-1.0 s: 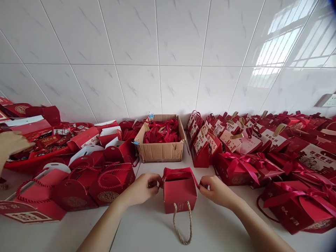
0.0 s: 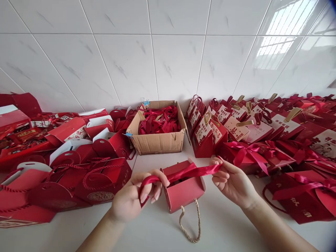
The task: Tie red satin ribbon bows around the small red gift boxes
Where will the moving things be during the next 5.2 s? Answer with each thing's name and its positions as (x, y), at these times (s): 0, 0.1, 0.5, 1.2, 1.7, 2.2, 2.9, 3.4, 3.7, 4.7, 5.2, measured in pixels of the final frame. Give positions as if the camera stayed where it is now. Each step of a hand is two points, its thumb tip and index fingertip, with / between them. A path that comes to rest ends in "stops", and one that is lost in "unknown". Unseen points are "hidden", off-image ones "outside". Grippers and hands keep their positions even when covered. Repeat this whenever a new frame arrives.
small red gift box with gold rope handle: (183, 187) (183, 187) (182, 187) (184, 187) (187, 191) (188, 189) (192, 187) (190, 187) (188, 186) (185, 184) (185, 184)
red satin ribbon: (186, 172) (187, 171) (187, 171) (188, 170) (191, 170) (191, 166) (193, 166) (194, 166) (194, 167) (187, 170) (185, 172)
left hand: (147, 195)/(137, 202) (143, 190)/(135, 198) (148, 185)/(149, 184) (181, 184)/(180, 168) (179, 180)/(176, 184) (179, 187)/(175, 162) (178, 176)/(174, 154) (186, 180)/(174, 157) (161, 161)/(166, 158) (152, 165)/(150, 179) (144, 159)/(143, 172)
right hand: (219, 159)/(222, 163) (220, 159)/(223, 162) (223, 157)/(227, 162) (222, 157)/(226, 165) (223, 156)/(226, 165) (221, 156)/(225, 164) (223, 156)/(227, 165) (224, 155)/(227, 164) (227, 153)/(230, 161) (225, 158)/(234, 169) (228, 156)/(237, 167)

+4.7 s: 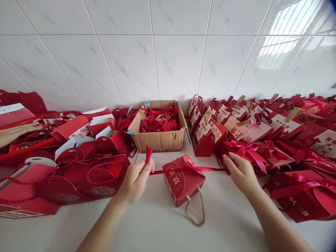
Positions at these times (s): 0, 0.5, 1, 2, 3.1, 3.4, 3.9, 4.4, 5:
left hand: (152, 162)/(149, 175) (145, 156)/(143, 169) (160, 170)/(146, 180) (178, 176)/(168, 174) (170, 167)/(163, 180) (172, 168)/(168, 180) (168, 166)/(162, 178) (162, 167)/(159, 162) (177, 181)/(184, 172)
right hand: (224, 156)/(232, 167) (227, 155)/(235, 166) (213, 165)/(231, 169) (198, 168)/(196, 168) (208, 170)/(205, 186) (208, 194)/(218, 206) (210, 182)/(219, 195) (212, 172)/(204, 166) (204, 181)/(207, 186)

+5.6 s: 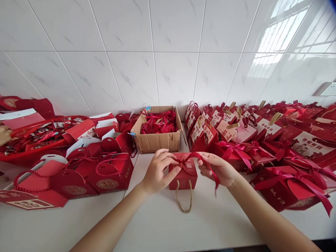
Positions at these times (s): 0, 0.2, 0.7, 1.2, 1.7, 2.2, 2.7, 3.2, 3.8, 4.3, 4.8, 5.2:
red satin ribbon: (186, 158) (187, 150) (187, 144) (186, 154) (185, 155) (184, 156) (184, 158) (186, 159) (180, 158) (186, 158) stops
left hand: (179, 168)/(179, 166) (186, 157)/(179, 152) (180, 144)/(179, 145) (182, 146)/(180, 150) (181, 150)/(179, 149) (183, 149)/(181, 152) (180, 157)/(172, 155) (178, 163)/(171, 155) (189, 151)/(187, 141) (184, 151)/(182, 149) (185, 162)/(186, 159) (186, 160)/(181, 157)
right hand: (202, 158)/(196, 159) (195, 150)/(185, 144) (193, 143)/(190, 139) (184, 156)/(181, 155) (184, 155)/(182, 157) (184, 156)/(182, 159) (184, 156)/(184, 161) (185, 155)/(186, 161) (183, 165)/(181, 169) (183, 161)/(184, 168) (185, 159)/(186, 167) (187, 158)/(194, 157)

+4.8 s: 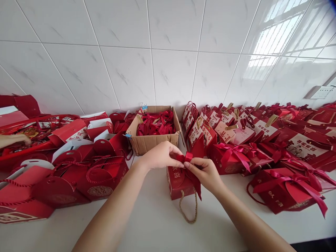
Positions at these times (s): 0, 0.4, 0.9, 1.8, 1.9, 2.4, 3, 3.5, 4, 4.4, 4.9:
red satin ribbon: (185, 161) (186, 161) (185, 161) (186, 164) (186, 163) (187, 163) (184, 162) (184, 162) (182, 163) (179, 166) (177, 168)
left hand: (185, 167)/(186, 164) (186, 164)/(181, 161) (186, 164)/(183, 161) (186, 160)/(185, 160) (187, 158)/(186, 159) (186, 162)/(184, 162) (179, 162)/(181, 163) (178, 162)/(181, 162) (178, 162)/(180, 162) (180, 163)/(182, 163) (182, 163)/(180, 164)
right hand: (185, 164)/(185, 171) (187, 162)/(194, 160) (187, 162)/(185, 160) (185, 163)/(182, 171) (187, 160)/(183, 168) (187, 159)/(182, 163) (193, 163)/(190, 160) (198, 160)/(205, 167) (188, 163)/(188, 152) (188, 167)/(180, 164) (186, 174)/(177, 171)

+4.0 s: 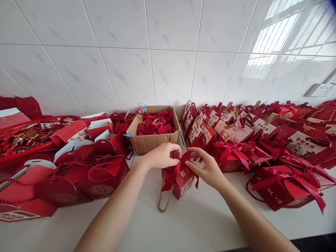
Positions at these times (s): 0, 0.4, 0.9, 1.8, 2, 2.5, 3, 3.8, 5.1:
red satin ribbon: (182, 162) (178, 164) stops
left hand: (177, 161)/(180, 160) (179, 162)/(181, 162) (181, 162)/(179, 162) (180, 165)/(178, 163) (181, 165)/(179, 164) (182, 162)/(177, 162) (175, 163)/(178, 164) (174, 159)/(178, 163) (173, 154)/(179, 158)
right hand: (188, 162)/(187, 151) (187, 165)/(179, 163) (185, 172)/(176, 170) (184, 173)/(177, 173) (184, 173)/(176, 172) (185, 172)/(177, 171) (187, 157)/(184, 150) (194, 165)/(178, 167) (193, 164)/(179, 168)

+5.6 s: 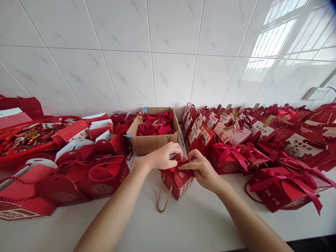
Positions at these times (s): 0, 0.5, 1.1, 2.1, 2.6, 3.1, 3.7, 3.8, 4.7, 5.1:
red satin ribbon: (177, 166) (176, 166) (177, 166) (180, 164) (182, 165) (184, 164) (183, 164) (183, 164) (181, 165) (180, 163)
left hand: (175, 161)/(179, 164) (178, 159)/(180, 161) (177, 161)/(184, 159) (185, 158)/(182, 160) (188, 164)/(183, 165) (187, 166)/(181, 167) (187, 163)/(181, 165) (187, 165)/(182, 165) (187, 164)/(179, 165) (185, 163)/(178, 164)
right hand: (191, 165)/(177, 169) (192, 165)/(178, 168) (191, 164)/(178, 169) (189, 160)/(187, 152) (189, 160)/(187, 155) (193, 156)/(192, 151) (194, 154)/(194, 151) (194, 154)/(194, 150) (200, 189)/(200, 186) (194, 189)/(189, 187)

